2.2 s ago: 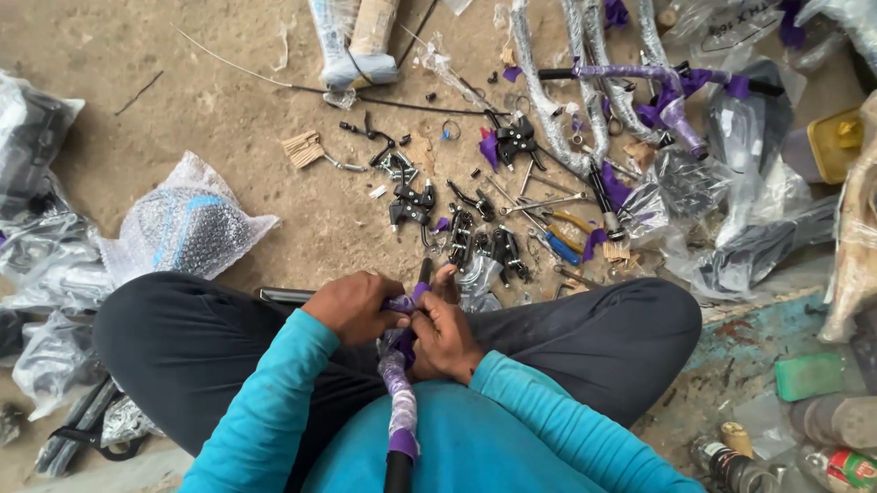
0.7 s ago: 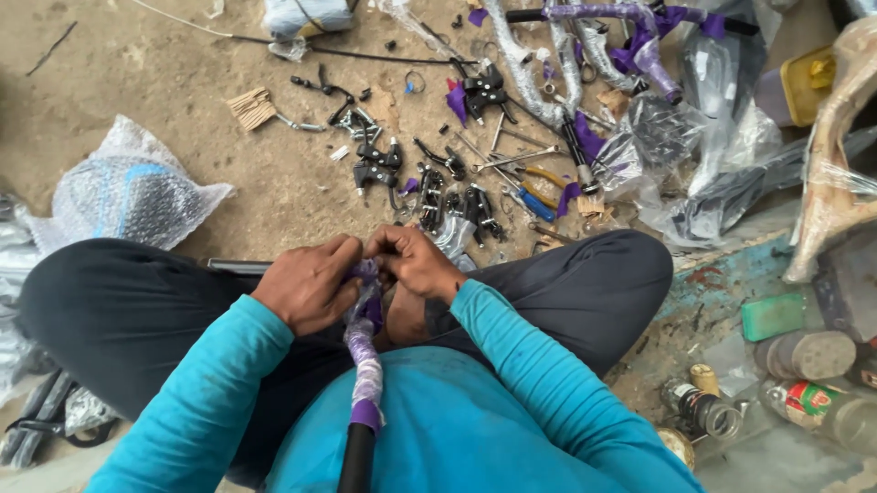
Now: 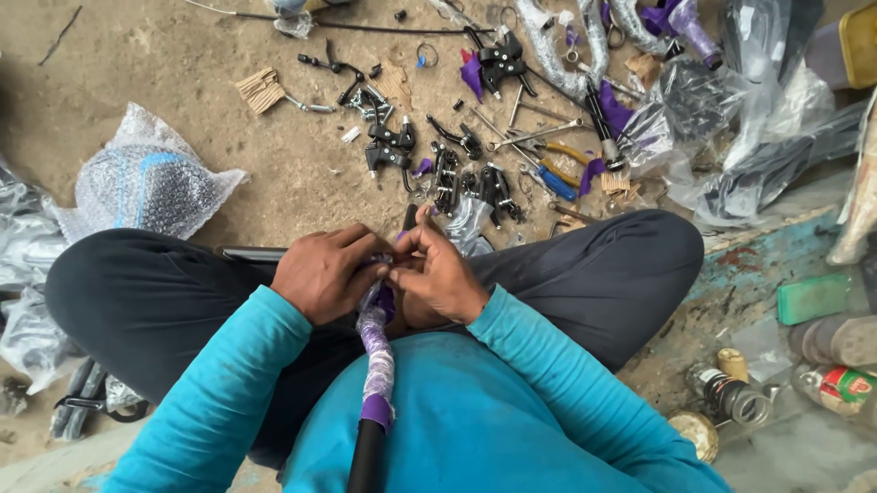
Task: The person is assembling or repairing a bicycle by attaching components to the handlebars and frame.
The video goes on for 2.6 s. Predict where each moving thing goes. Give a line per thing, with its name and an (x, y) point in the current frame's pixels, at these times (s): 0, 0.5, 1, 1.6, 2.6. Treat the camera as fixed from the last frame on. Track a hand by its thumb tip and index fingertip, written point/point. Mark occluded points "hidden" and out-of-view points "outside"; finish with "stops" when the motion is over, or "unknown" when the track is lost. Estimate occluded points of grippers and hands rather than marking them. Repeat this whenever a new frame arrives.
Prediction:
purple handlebar with black ends in plastic wrap: (374, 304) (378, 315) (392, 313) (390, 327) (375, 289)
left hand: (384, 274)/(382, 255) (374, 266)/(373, 239) (386, 279)/(370, 231) (373, 283)/(377, 239) (245, 201)/(253, 198)
right hand: (393, 272)/(395, 250) (389, 269)/(393, 261) (382, 286)/(389, 257) (376, 297)/(377, 265) (414, 286)/(413, 257)

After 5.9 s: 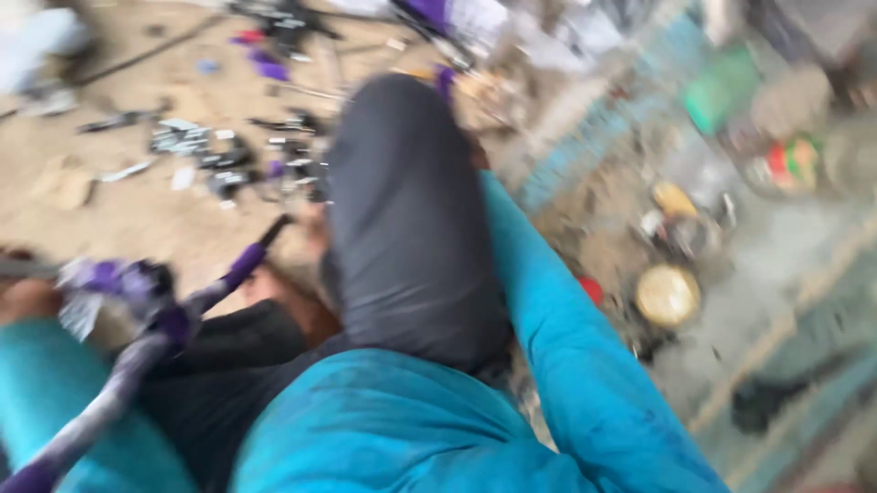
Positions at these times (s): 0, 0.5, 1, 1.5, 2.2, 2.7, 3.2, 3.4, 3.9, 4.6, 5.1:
purple handlebar with black ends in plastic wrap: (159, 322) (201, 300) (207, 284) (215, 283) (216, 280) (209, 285) (205, 288) (203, 290) (204, 286) (206, 287) (215, 285)
left hand: outside outside/(2, 232) outside/(22, 230) (16, 239)/(35, 229) (17, 247)/(41, 238) (7, 252)/(32, 241) (4, 250)/(12, 249) (2, 251)/(7, 250) (12, 247)/(13, 249) (17, 251)/(25, 253) (28, 248)/(37, 250)
right hand: (436, 129)/(434, 128) (513, 107)/(505, 98) (162, 280)/(159, 265) (161, 285)/(157, 272) (174, 278)/(155, 271) (162, 286)/(149, 278) (161, 282)/(143, 272) (161, 275)/(157, 256) (155, 317)/(198, 314) (179, 342)/(211, 328) (223, 307)/(250, 302)

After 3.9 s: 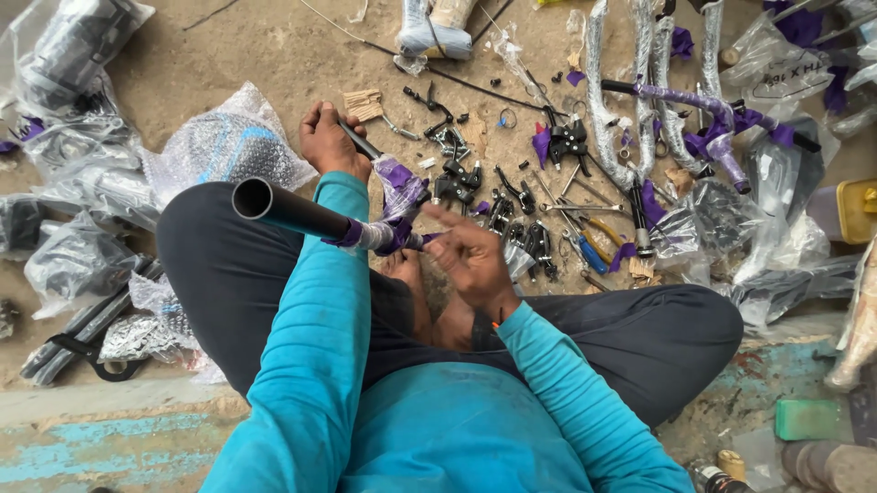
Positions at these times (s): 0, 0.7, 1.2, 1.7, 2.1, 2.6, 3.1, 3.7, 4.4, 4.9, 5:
L-shaped hex key: (429, 207) hidden hidden hidden hidden (438, 224) (439, 225) (438, 227) (438, 223) (442, 217) (445, 219)
left hand: (325, 103)/(319, 103) (321, 107)/(318, 110) (330, 111)/(329, 116) (327, 118)/(331, 117) (327, 115)/(331, 115) (330, 112)/(347, 112) (337, 112)/(350, 115) (331, 112)/(345, 116) stops
right hand: (433, 245)/(447, 263) (431, 272)/(448, 279) (443, 267)/(459, 278) (434, 289)/(447, 289) (435, 276)/(455, 279) (442, 246)/(444, 241) (443, 238)/(448, 238) (422, 290)/(443, 297) (428, 274)/(435, 275) (445, 261)/(450, 263) (445, 258)/(453, 261)

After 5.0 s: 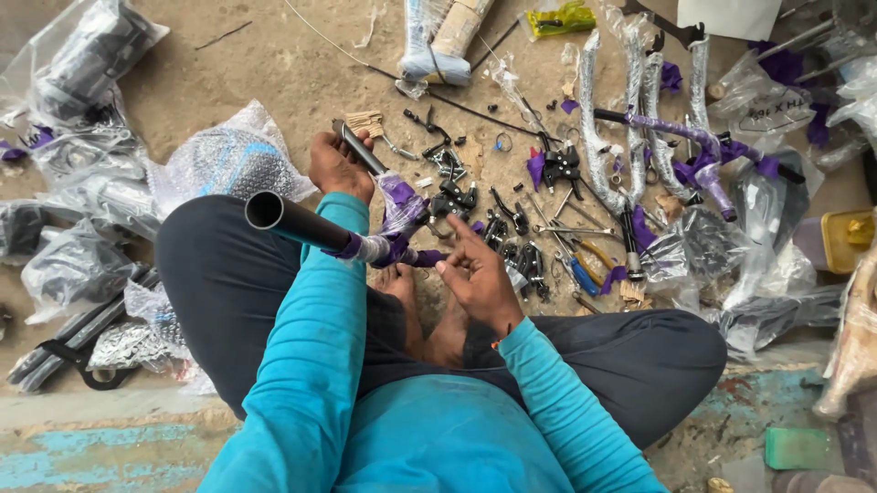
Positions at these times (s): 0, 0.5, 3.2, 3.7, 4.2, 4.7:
purple handlebar with black ends in plastic wrap: (389, 241) (387, 244) hidden hidden hidden (545, 324)
right hand: (441, 271)/(448, 274) (432, 263)/(437, 250) unknown

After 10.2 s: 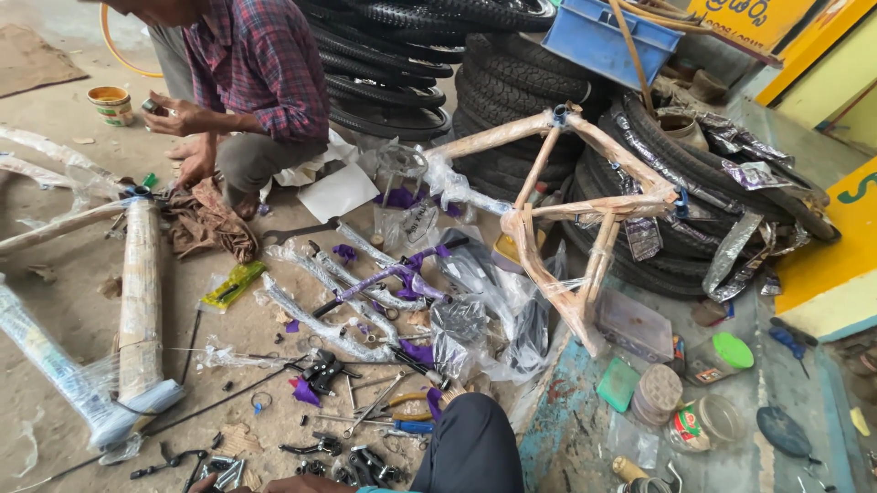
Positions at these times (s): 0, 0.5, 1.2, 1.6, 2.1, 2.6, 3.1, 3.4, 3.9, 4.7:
L-shaped hex key: hidden hidden hidden hidden hidden hidden hidden (561, 458) outside outside
black brake lever with shifter housing: hidden outside (288, 477) (305, 415) (296, 477) (266, 489) outside outside outside (336, 492)
black brake lever with clamp: hidden outside outside (198, 485) stops

